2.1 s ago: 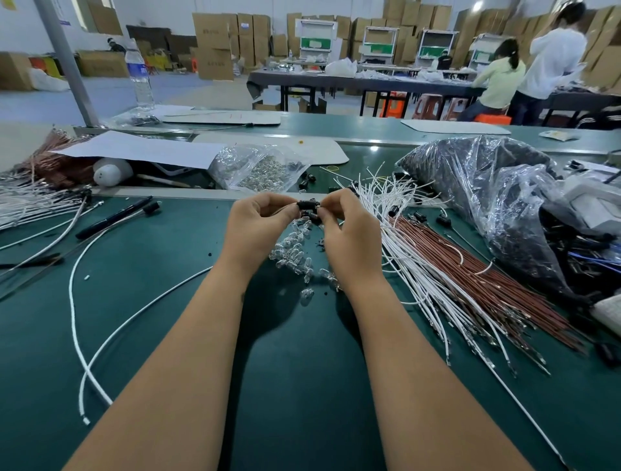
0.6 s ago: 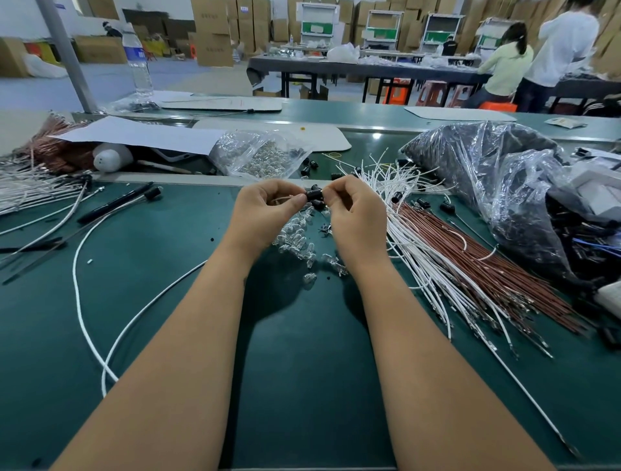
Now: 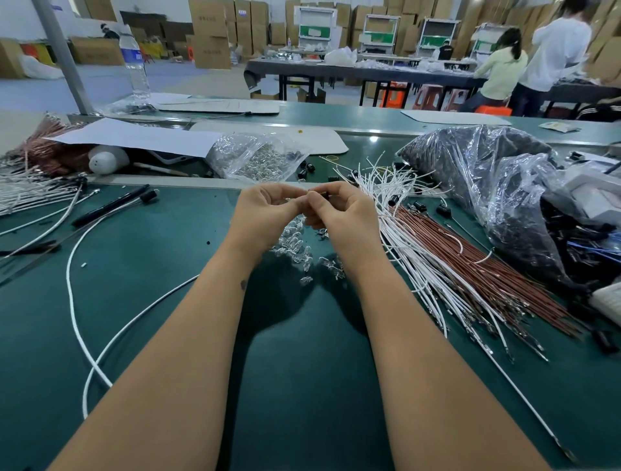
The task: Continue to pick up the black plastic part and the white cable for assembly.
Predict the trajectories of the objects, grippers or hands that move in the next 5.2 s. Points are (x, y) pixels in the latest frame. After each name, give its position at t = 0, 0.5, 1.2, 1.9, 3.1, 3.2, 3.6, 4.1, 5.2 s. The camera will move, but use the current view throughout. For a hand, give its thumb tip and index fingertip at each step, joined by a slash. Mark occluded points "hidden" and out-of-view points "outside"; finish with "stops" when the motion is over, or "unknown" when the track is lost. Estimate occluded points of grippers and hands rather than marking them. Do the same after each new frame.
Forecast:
black plastic socket: (319, 198) (327, 197) (325, 196) (324, 196) (304, 199) (304, 200) (308, 200) (308, 200) (321, 204)
white cable: (150, 306) (167, 314) (178, 312) (183, 289) (162, 304) (162, 304) (164, 307) (164, 305) (183, 290)
brown wire: hidden hidden hidden hidden (337, 198) (335, 198) (335, 201) hidden (282, 198)
left hand: (313, 199)/(314, 197) (320, 196)/(330, 189) (321, 192)/(340, 186) (312, 195)/(317, 193) (292, 198)/(295, 200) (293, 198)/(296, 201) (296, 197)/(299, 205) (295, 197)/(295, 203) (262, 201)/(271, 168)
right hand: (309, 197)/(309, 196) (333, 186)/(332, 190) (326, 186)/(324, 185) (429, 232)/(431, 229) (348, 197)/(337, 195) (349, 195)/(337, 194) (342, 199)/(330, 197) (337, 203)/(323, 198) (323, 203)/(323, 199)

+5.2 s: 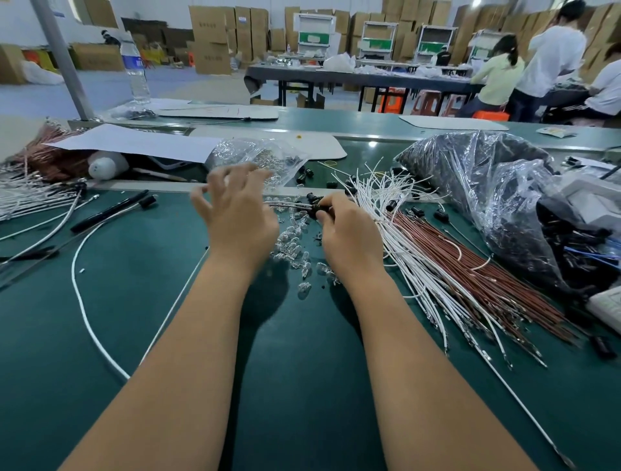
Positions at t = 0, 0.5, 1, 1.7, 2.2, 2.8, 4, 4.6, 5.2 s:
black plastic socket: (318, 210) (318, 210) (298, 206) (307, 207) (308, 208) (311, 206) (310, 203) (314, 202) (318, 202)
white cable: (180, 296) (186, 299) (167, 295) (166, 299) (167, 297) (162, 309) (157, 310) (156, 305) (163, 324)
brown wire: (279, 204) (247, 211) (221, 244) (226, 243) (225, 241) (224, 254) (216, 259) (210, 250) (220, 241)
left hand: (259, 206)/(269, 174) (255, 214)/(274, 183) (283, 206)/(288, 203) (297, 212)/(297, 214) (295, 212)/(298, 211) (298, 215)/(305, 220) (304, 211)/(307, 217) (304, 211)/(298, 215) (302, 224)/(302, 202)
right hand: (320, 209)/(320, 205) (324, 211)/(322, 207) (315, 212)/(312, 210) (325, 207)/(320, 203) (323, 201)/(322, 207) (327, 203)/(322, 201) (314, 203)/(317, 205) (302, 207)/(307, 206) (320, 195)/(325, 193)

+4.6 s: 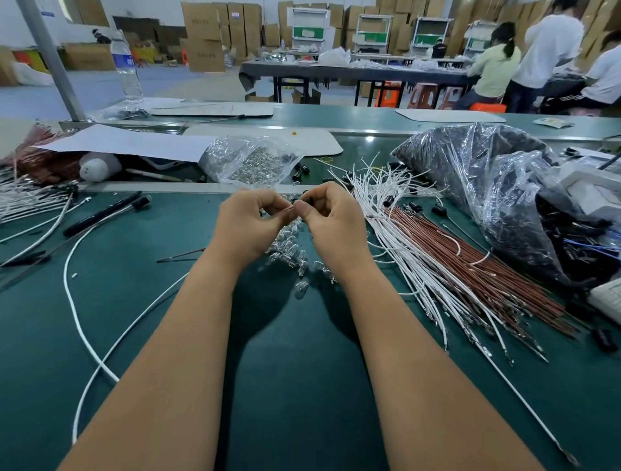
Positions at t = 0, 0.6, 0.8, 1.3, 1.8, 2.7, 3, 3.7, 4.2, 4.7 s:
white cable: (150, 308) (159, 327) (155, 314) (155, 309) (153, 310) (151, 312) (155, 309) stops
brown wire: (205, 251) (215, 241) (217, 252) (216, 257) (214, 252) stops
left hand: (299, 209)/(293, 213) (297, 221)/(297, 199) (297, 206)/(296, 212) (299, 212)/(301, 217) (296, 209)/(296, 212) (297, 207)/(300, 207) (297, 207)/(301, 210) stops
right hand: (297, 204)/(302, 204) (315, 192)/(320, 189) (310, 196)/(309, 195) (305, 205)/(303, 204) (310, 199)/(309, 197) (323, 195)/(317, 195) (322, 191)/(320, 196) (319, 193)/(319, 201) (322, 197)/(319, 198) (319, 197)/(320, 196)

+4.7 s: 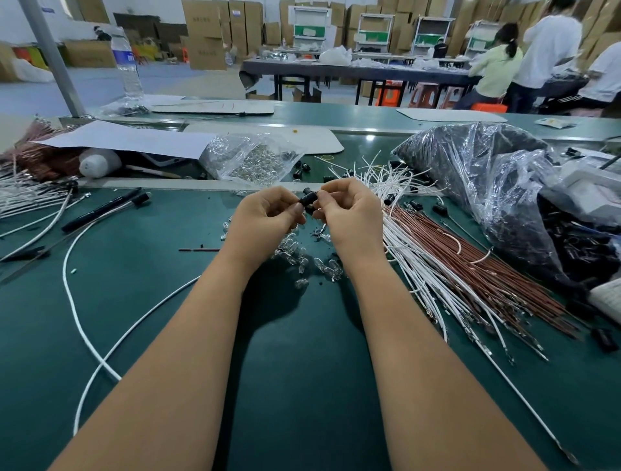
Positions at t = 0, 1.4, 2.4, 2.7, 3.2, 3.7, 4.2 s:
black plastic socket: (308, 199) (287, 200) (324, 206) (324, 204) (321, 203) (321, 209) (320, 210)
white cable: (155, 307) (157, 294) (185, 297) (183, 299) (172, 306) (177, 301) (178, 297)
brown wire: (219, 250) (215, 243) (244, 240) (243, 240) (234, 242) stops
small clear plastic piece: hidden hidden (341, 195) (335, 199) (331, 201) (332, 205) (330, 208)
left hand: (298, 208)/(304, 211) (277, 204)/(283, 203) (313, 209)/(325, 210) (313, 207)/(318, 209) (309, 204)/(312, 212) (312, 209)/(314, 214) (311, 210)/(314, 217)
right hand: (320, 195)/(321, 194) (290, 235)/(290, 231) (344, 195)/(339, 193) (337, 196)/(334, 197) (335, 193)/(333, 196) (334, 200)/(332, 204) (333, 203)/(329, 206)

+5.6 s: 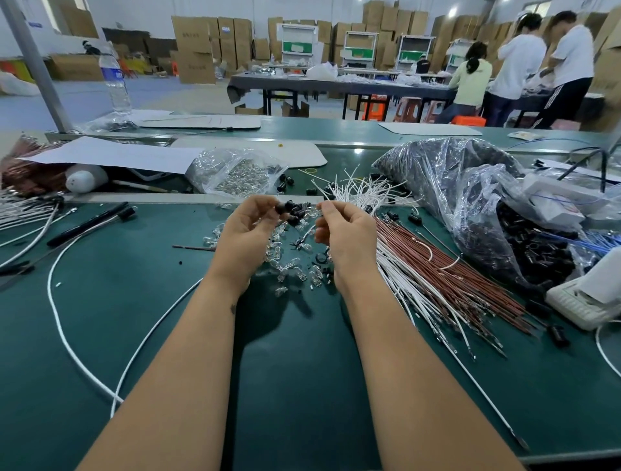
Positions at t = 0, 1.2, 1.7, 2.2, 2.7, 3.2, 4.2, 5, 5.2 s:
black plastic socket: (281, 209) (292, 212) (292, 220) hidden hidden hidden hidden hidden hidden
white cable: (165, 316) (161, 315) (163, 308) (160, 304) (151, 321) (150, 321) (153, 322) (159, 323) (158, 325)
brown wire: (214, 250) (218, 251) (221, 256) (215, 254) (215, 260) (219, 260) stops
left hand: (277, 212)/(283, 207) (290, 218)/(289, 220) (288, 226)/(291, 227) (284, 222)/(281, 223) (288, 225)/(288, 231) (289, 230)/(292, 236) (294, 227)/(295, 233) (294, 226)/(296, 229) (294, 224)/(296, 227)
right hand: (324, 205)/(316, 208) (296, 209)/(299, 209) (296, 217)/(299, 220) (295, 222)/(298, 225) (299, 210)/(299, 217) (297, 217)/(297, 223) (300, 216)/(300, 224) (306, 211)/(306, 215) (300, 212)/(302, 215)

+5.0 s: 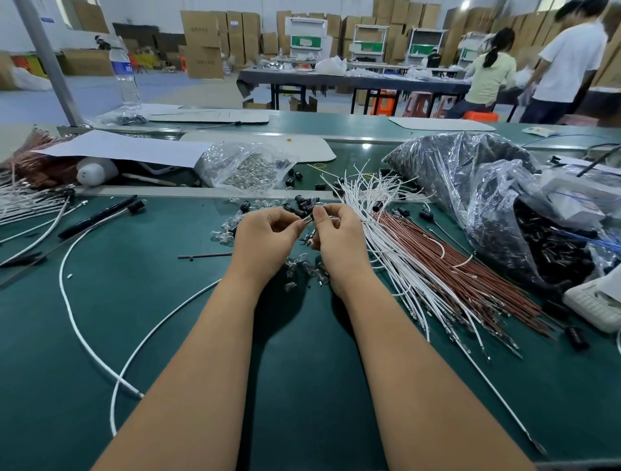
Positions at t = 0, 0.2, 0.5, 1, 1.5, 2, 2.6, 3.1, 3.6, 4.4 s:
left hand: (303, 222)/(305, 225) (303, 220)/(305, 222) (303, 218)/(302, 220) (301, 219)/(304, 222) (301, 217)/(304, 222) (301, 217)/(302, 219) (297, 215)/(297, 214) (293, 219)/(304, 203) (300, 217)/(301, 218) (304, 220)/(304, 220)
right hand: (316, 206)/(315, 210) (309, 208)/(310, 210) (312, 205)/(311, 210) (306, 208)/(308, 212) (311, 204)/(311, 211) (316, 198)/(318, 207) (310, 197)/(314, 198) (290, 218)/(299, 204) (305, 210)/(307, 206) (305, 210)/(310, 211)

